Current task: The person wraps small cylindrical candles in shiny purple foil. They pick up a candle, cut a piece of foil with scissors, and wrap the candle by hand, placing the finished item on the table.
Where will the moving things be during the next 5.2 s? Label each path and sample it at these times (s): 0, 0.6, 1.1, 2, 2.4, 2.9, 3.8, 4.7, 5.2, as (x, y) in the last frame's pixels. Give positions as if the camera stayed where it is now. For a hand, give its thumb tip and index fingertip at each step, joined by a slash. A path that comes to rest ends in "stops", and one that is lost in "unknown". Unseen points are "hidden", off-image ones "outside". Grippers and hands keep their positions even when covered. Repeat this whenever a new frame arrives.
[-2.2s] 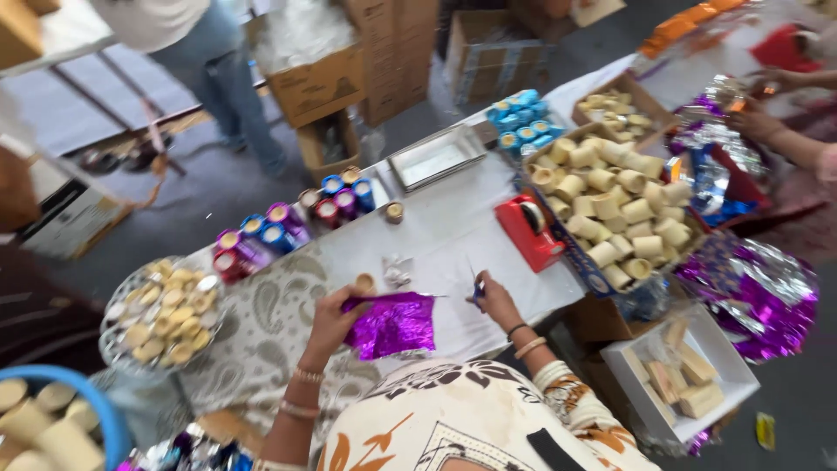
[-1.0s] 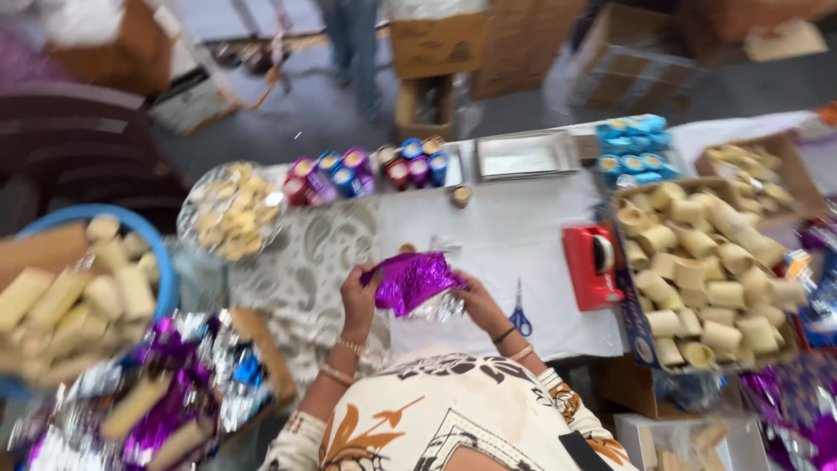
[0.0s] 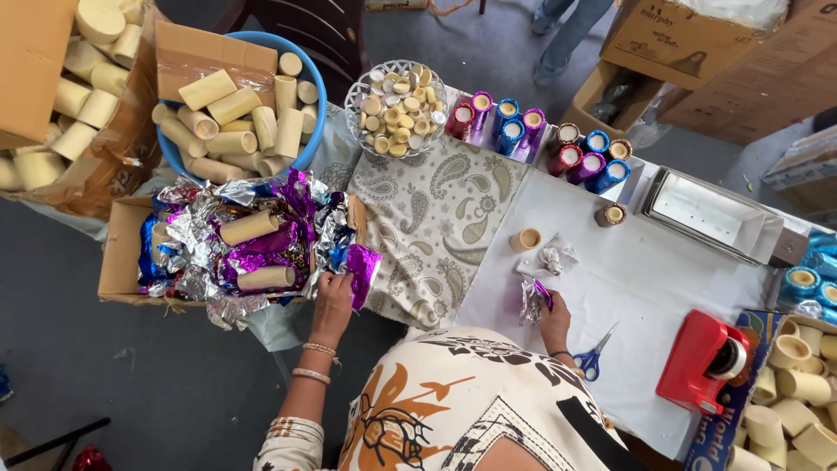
purple and silver foil piece: (534, 300) (526, 290) (551, 294) (568, 294) (571, 277) (559, 269) (565, 276) (559, 271) (550, 293)
left hand: (345, 288)/(351, 272) (366, 279)/(345, 282) (387, 273)/(373, 263) (563, 285)/(571, 268) (551, 251)/(550, 263) (538, 236)/(543, 239) (558, 267)/(558, 263) (561, 274)/(558, 267) (563, 281)/(556, 276)
right hand: (542, 299)/(544, 290) (549, 297)/(552, 288) (563, 291)/(568, 285) (581, 306)/(592, 287) (592, 294)/(598, 279) (579, 296)/(590, 280) (582, 276)/(593, 258) (577, 275)/(581, 270) (583, 274)/(586, 267)

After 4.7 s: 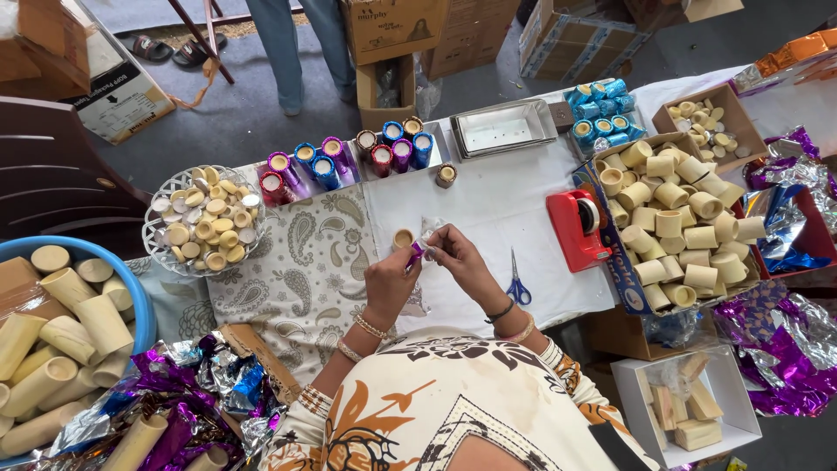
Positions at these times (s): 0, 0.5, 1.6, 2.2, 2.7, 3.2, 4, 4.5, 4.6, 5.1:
purple and silver foil piece: (417, 256) (423, 278) (431, 287) (434, 284) (433, 282) (438, 283) (443, 283) (454, 284) (455, 286) (447, 286)
left hand: (420, 258)/(414, 254) (426, 261)/(420, 261) (431, 274)/(432, 272) (419, 253)/(417, 247) (418, 252)/(413, 244) (393, 247)/(394, 243) (432, 267)/(431, 261) (441, 264)/(441, 262) (442, 264)/(442, 262) (429, 273)/(436, 251)
right hand: (431, 250)/(431, 244) (434, 246)/(432, 239) (439, 248)/(426, 237) (426, 265)/(419, 251) (428, 260)/(423, 250) (435, 251)/(433, 251) (439, 259)/(438, 252) (467, 254)/(464, 244) (463, 260)/(459, 247) (531, 263)/(533, 259)

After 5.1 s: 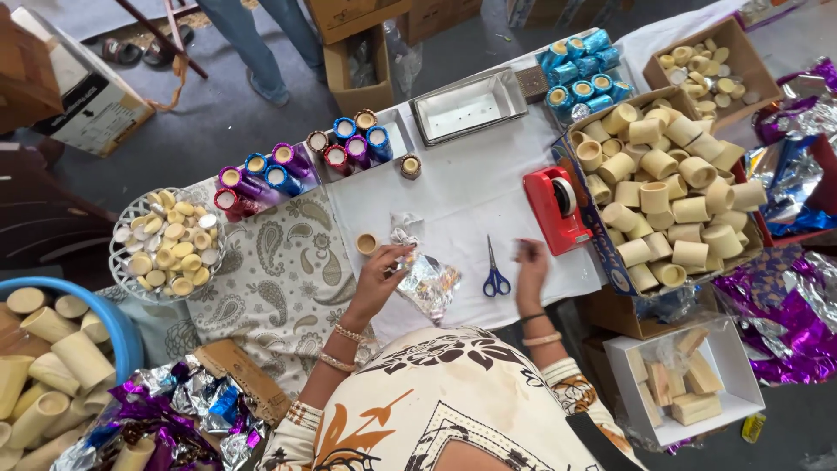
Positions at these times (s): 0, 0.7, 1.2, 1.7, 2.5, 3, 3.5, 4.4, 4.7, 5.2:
purple and silver foil piece: (429, 284) (375, 252) (371, 250) (357, 268) (381, 297) (361, 278) (395, 278) (388, 293) (395, 292) (405, 267)
tall cream cylinder candle: (366, 245) (366, 245) (366, 245) (366, 245) (366, 245) (366, 245) (366, 245) (183, 286) outside (58, 335)
white wiping cloth: (405, 228) (405, 228) (405, 228) (405, 228) (405, 228) (401, 239) (413, 229) (419, 243) (428, 246) (436, 228)
left hand: (410, 272)/(414, 248) (366, 280)/(348, 248) (374, 282)/(348, 249) (367, 298)/(333, 270) (380, 302)/(372, 303) (362, 293)/(360, 286) (392, 289)/(394, 277) (227, 285)/(193, 288) (36, 360)/outside (202, 280)/(206, 273)
right hand: (521, 245)/(523, 241) (559, 258)/(578, 248) (470, 251)/(464, 252) (399, 255)/(389, 257) (392, 287)/(394, 288) (418, 258)/(408, 247) (413, 259)/(406, 241) (407, 267)/(415, 236) (411, 270)/(417, 240) (412, 251)/(422, 225)

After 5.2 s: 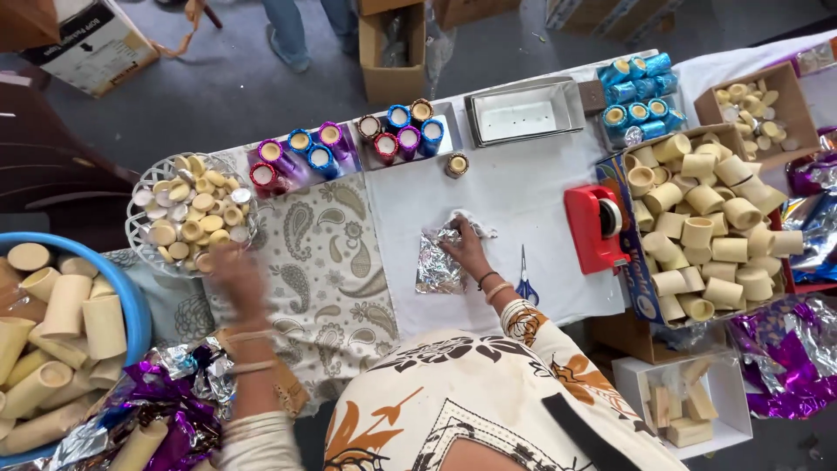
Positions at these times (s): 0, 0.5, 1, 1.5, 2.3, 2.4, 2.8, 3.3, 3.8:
purple and silver foil piece: (441, 262) (459, 248) (469, 242) (446, 253) stops
short cream cylinder candle: hidden hidden hidden hidden (448, 229) (433, 242) (425, 246) (420, 250) hidden
white wiping cloth: (468, 224) (486, 208) (507, 204) (502, 201) (502, 201) (502, 201) (488, 200) (434, 227) (427, 233)
left hand: (226, 252)/(231, 245) (431, 265)/(430, 239) (430, 262)/(416, 235) (430, 261)/(415, 234) (439, 261)/(432, 226) (441, 261)/(432, 229) (433, 259)/(427, 233) (433, 262)/(422, 234) (424, 261)/(424, 237)
right hand: (439, 244)/(452, 219) (478, 227)/(478, 207) (528, 223)/(533, 208) (637, 188)/(641, 177) (453, 243)/(456, 233) (443, 254)/(441, 242) (504, 221)/(501, 212) (434, 251)/(429, 243) (444, 258)/(429, 253)

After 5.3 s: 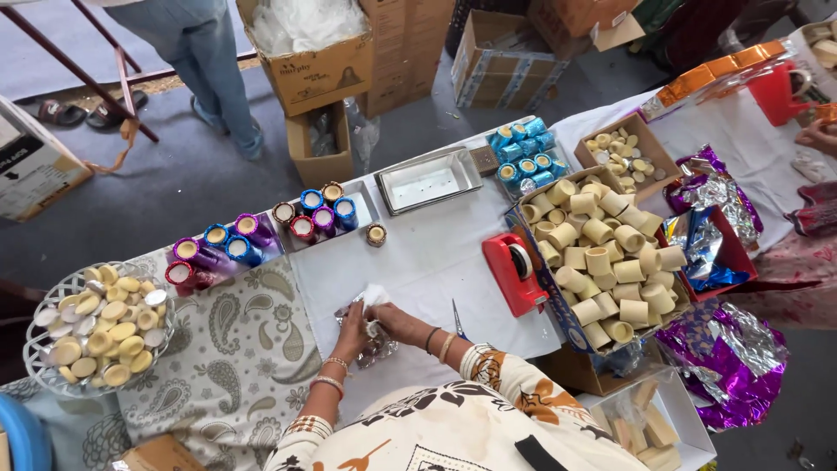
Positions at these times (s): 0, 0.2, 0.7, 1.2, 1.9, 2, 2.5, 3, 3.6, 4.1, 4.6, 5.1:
purple and silver foil piece: (368, 335) (368, 335) (368, 335) (368, 335) (368, 335) (368, 335) (368, 335) (368, 335) (353, 309) (354, 311) (366, 314) (352, 310)
white wiping cloth: (375, 300) (371, 294) (374, 297) (379, 296) (383, 287) (401, 282) (458, 257) (466, 270) stops
left hand: (372, 329)/(366, 297) (376, 327)/(364, 296) (375, 326)/(365, 295) (381, 325)/(369, 295) (379, 314)/(368, 295) (379, 312)/(367, 291) (387, 323)/(382, 300) (373, 328)/(362, 305) (376, 329)/(362, 308) (372, 325)/(359, 309) stops
right hand: (376, 326)/(366, 317) (375, 327)/(364, 313) (377, 306)/(379, 287) (379, 300)/(384, 295) (391, 295)/(391, 289) (405, 289)/(404, 280) (452, 285)/(454, 271) (396, 314)/(397, 292) (392, 313)/(405, 294) (384, 305)/(392, 285) (388, 297)/(385, 280) (382, 292)/(378, 279)

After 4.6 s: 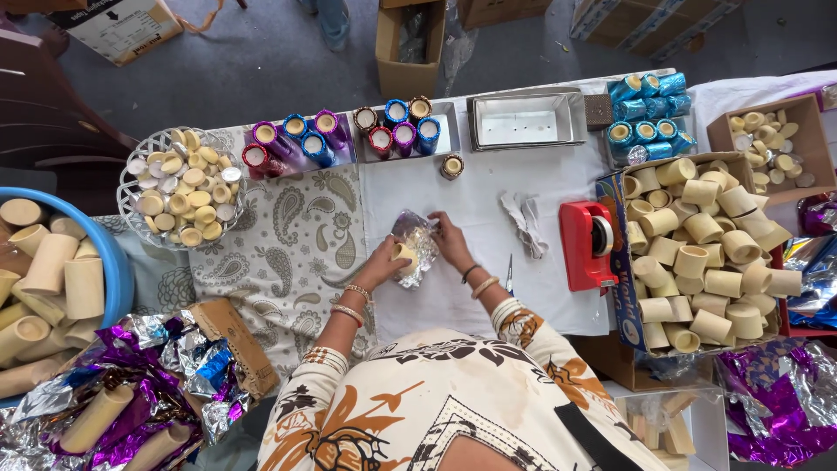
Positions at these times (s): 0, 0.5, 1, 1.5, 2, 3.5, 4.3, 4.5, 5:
purple and silver foil piece: (413, 247) (406, 240) (410, 240) (409, 238) (406, 233) (407, 229) (408, 227) (411, 228) (416, 229)
short cream cylinder candle: (405, 255) (406, 246) (415, 244) (409, 245) (405, 243) (410, 240) stops
left hand: (410, 261)/(400, 243) (411, 255)/(403, 236) (410, 262)/(400, 233) (404, 260)/(392, 235) (396, 270)/(396, 252) (399, 235)/(394, 235) (402, 249)/(412, 237) stops
right hand: (430, 234)/(431, 216) (428, 228)/(428, 213) (420, 239)/(418, 231) (418, 252)/(411, 237) (410, 251)/(405, 237) (415, 238)/(411, 225) (424, 224)/(421, 218) (428, 238)/(431, 233) (442, 243)/(445, 242)

